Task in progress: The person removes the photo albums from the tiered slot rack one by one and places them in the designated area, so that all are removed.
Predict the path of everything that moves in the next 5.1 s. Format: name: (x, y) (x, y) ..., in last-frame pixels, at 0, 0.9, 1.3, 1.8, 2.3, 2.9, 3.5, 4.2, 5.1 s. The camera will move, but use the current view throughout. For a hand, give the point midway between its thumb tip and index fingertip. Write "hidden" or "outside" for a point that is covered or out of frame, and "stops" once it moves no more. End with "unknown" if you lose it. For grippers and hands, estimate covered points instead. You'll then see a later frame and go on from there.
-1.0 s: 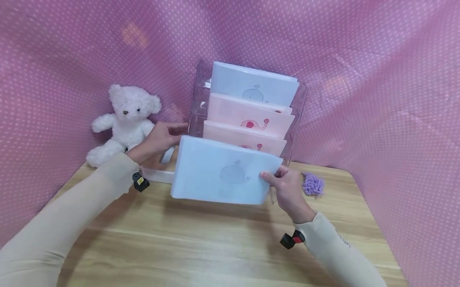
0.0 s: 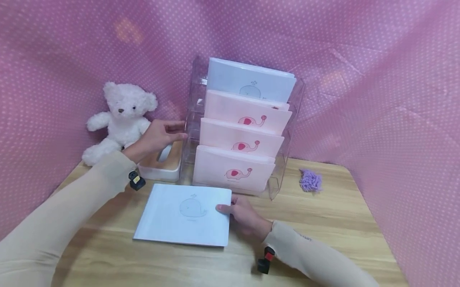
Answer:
light blue whale photo album: (185, 214) (172, 209) stops
right hand: (212, 203) (204, 201) (205, 199) (210, 199) (213, 193) (223, 166) (271, 80) (282, 61) (267, 78)

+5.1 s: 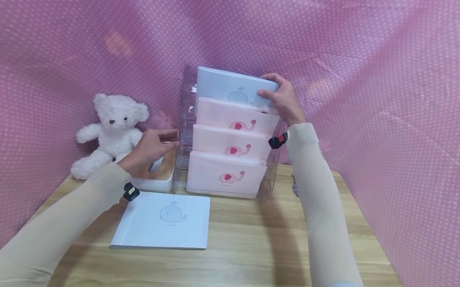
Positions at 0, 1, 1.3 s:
light blue whale photo album: (236, 91) (238, 87) (244, 74)
right hand: (256, 86) (261, 76) (271, 65)

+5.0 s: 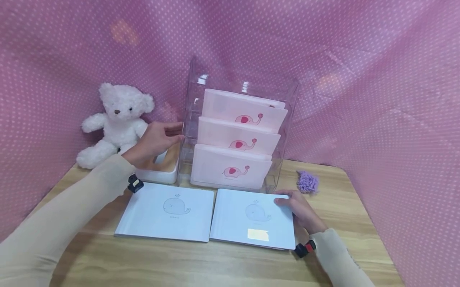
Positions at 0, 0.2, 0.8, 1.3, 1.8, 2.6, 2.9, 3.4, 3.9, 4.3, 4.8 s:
right hand: (270, 197) (268, 198) (268, 198) (267, 200) (280, 180) (285, 89) (266, 97) (258, 102) (252, 105) stops

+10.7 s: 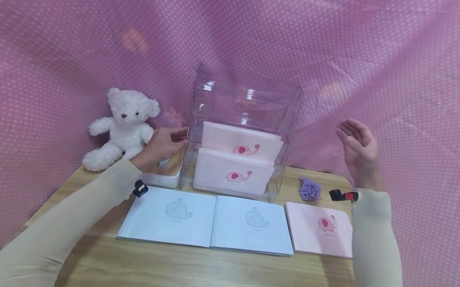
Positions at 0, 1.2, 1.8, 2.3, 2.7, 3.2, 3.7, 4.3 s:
pink elephant photo album: (241, 143) (236, 142) (235, 141) (234, 141) (235, 140) (238, 137) (253, 121) (253, 135)
right hand: (342, 129) (253, 137) (250, 136) (250, 136) (250, 134) (255, 128) (277, 116) (285, 132)

